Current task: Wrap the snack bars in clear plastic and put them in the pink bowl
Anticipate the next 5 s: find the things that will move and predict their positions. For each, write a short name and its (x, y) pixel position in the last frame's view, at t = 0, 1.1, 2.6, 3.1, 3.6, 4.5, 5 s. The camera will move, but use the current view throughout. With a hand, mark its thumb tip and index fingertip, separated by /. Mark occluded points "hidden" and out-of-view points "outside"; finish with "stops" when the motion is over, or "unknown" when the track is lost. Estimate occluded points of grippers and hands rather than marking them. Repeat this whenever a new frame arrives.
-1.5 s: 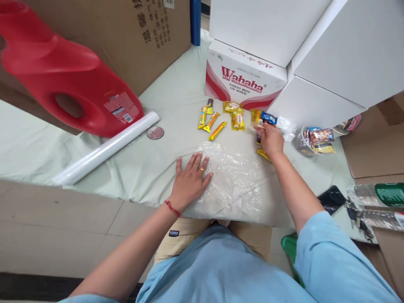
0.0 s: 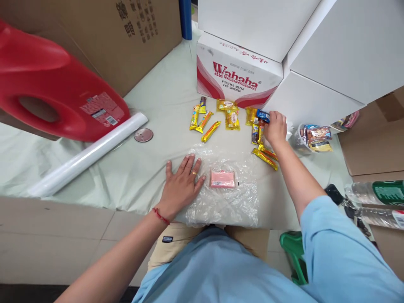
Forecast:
clear plastic wrap sheet: (223, 185) (223, 185) (219, 177) (218, 169) (230, 169) (224, 175) (223, 176)
blue snack packet: (264, 116) (219, 177) (221, 177) (221, 177) (223, 176) (217, 175) (218, 176)
left hand: (203, 177)/(202, 159) (205, 178)/(202, 160) (193, 187)/(195, 188) (176, 192)/(179, 185) (213, 179)/(213, 169) (203, 172)/(218, 164) (193, 173)/(197, 175)
right hand: (267, 124)/(267, 115) (219, 188)/(215, 169) (243, 189)/(238, 186) (236, 167)/(231, 158) (247, 166)/(243, 158) (223, 186)/(215, 182) (222, 186)/(214, 177)

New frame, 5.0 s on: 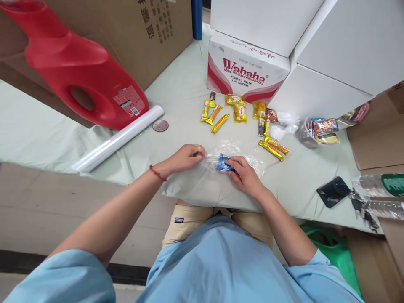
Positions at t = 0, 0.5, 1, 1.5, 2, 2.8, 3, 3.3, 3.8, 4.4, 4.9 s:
left hand: (204, 158)/(207, 160) (204, 151)/(198, 155) (200, 151)/(197, 155) (220, 154)/(208, 159) unknown
right hand: (230, 171)/(222, 163) (226, 171)/(222, 161) (227, 171)/(222, 161) (227, 171)/(222, 161) (227, 171)/(221, 161) (248, 143)/(244, 144) (243, 141)/(244, 142) (267, 153)/(266, 153) (233, 143)/(232, 140) (235, 170)/(232, 172) (233, 174)/(222, 164)

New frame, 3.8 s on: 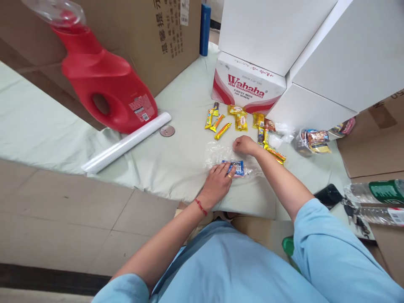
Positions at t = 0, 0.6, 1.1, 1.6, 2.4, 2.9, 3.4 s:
blue snack packet: (234, 167) (230, 168) (229, 170) (231, 168) (234, 167) (226, 163) (226, 163)
left hand: (230, 178)/(236, 169) (229, 177)/(234, 170) (220, 173)/(226, 170) (219, 166)/(214, 164) (237, 183)/(241, 176) (232, 191)/(237, 180) (205, 180)/(210, 177)
right hand: (235, 150)/(233, 147) (237, 176)/(234, 177) (235, 179)/(224, 169) (234, 180)/(222, 173) (252, 175)/(254, 170) (227, 162)/(228, 163) (229, 168)/(227, 164)

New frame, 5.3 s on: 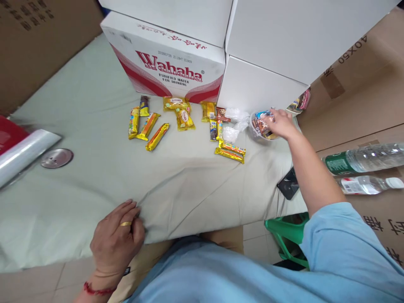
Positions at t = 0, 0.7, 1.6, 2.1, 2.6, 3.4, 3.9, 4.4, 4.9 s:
clear plastic wrap sheet: (265, 118) (283, 123) (290, 114) (293, 109) (298, 112) stops
blue snack packet: (264, 116) (283, 122) (299, 100) (293, 107) (298, 110) stops
clear bowl of wrapped snacks: (265, 125) (284, 131) (289, 111) (292, 116) stops
clear plastic wrap sheet: (230, 134) (230, 134) (230, 134) (230, 134) (230, 134) (178, 202) (182, 206) (185, 209) (184, 213)
small folded plastic piece: hidden hidden hidden hidden hidden (183, 184) (171, 179) stops
right hand: (262, 116)/(268, 112) (275, 134)/(286, 123) (282, 111)/(294, 101) (285, 120)/(293, 108) (235, 135)/(236, 134) (192, 203)/(196, 203) (198, 205)/(203, 187) (209, 195)/(216, 194) (206, 207)/(202, 205)

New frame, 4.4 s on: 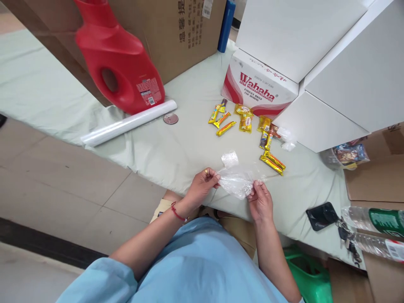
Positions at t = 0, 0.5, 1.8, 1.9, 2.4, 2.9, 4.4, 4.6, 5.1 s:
clear plastic wrap sheet: (239, 181) (240, 182) (246, 178) (243, 178) (239, 179) (223, 196) (230, 177) (235, 175) (236, 170)
small folded plastic piece: (230, 159) (230, 159) (230, 159) (230, 159) (230, 159) (250, 150) (274, 145) stops
left hand: (221, 175)/(215, 178) (229, 181)/(226, 184) (217, 166)/(209, 170) (213, 164)/(204, 167) (207, 170)/(212, 168) (207, 191)/(202, 192) (213, 164)/(214, 160) (217, 169)/(219, 159) (215, 165)/(218, 152)
right hand: (256, 182)/(257, 185) (253, 188)/(247, 187) (275, 190)/(273, 194) (272, 189)/(271, 192) (269, 181)/(267, 183) (247, 155)/(244, 152) (253, 188)/(252, 190) (269, 186)/(267, 179) (262, 165)/(261, 170)

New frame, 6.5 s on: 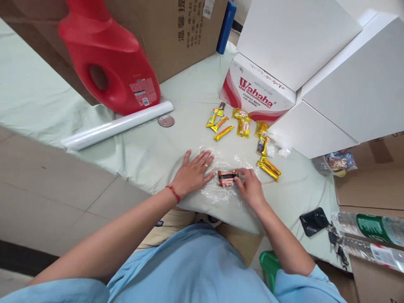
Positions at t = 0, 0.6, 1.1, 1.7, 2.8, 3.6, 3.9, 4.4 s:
clear plastic wrap sheet: (226, 177) (226, 177) (237, 177) (228, 189) stops
brown snack packet: (228, 178) (236, 184) (235, 184) (235, 184) stops
yellow and orange snack bar: (220, 124) (220, 124) (220, 124) (220, 124) (220, 124) (227, 123) (237, 179) (259, 177)
left hand: (214, 173)/(216, 158) (201, 162)/(200, 157) (224, 186)/(220, 188) (194, 197)/(191, 198) (217, 181)/(220, 168) stops
right hand: (235, 177)/(235, 173) (234, 189)/(232, 175) (231, 189)/(233, 175) (231, 190)/(232, 177) (229, 189)/(228, 175) (227, 128)/(228, 126) (239, 183)/(241, 183) (254, 183)/(253, 180)

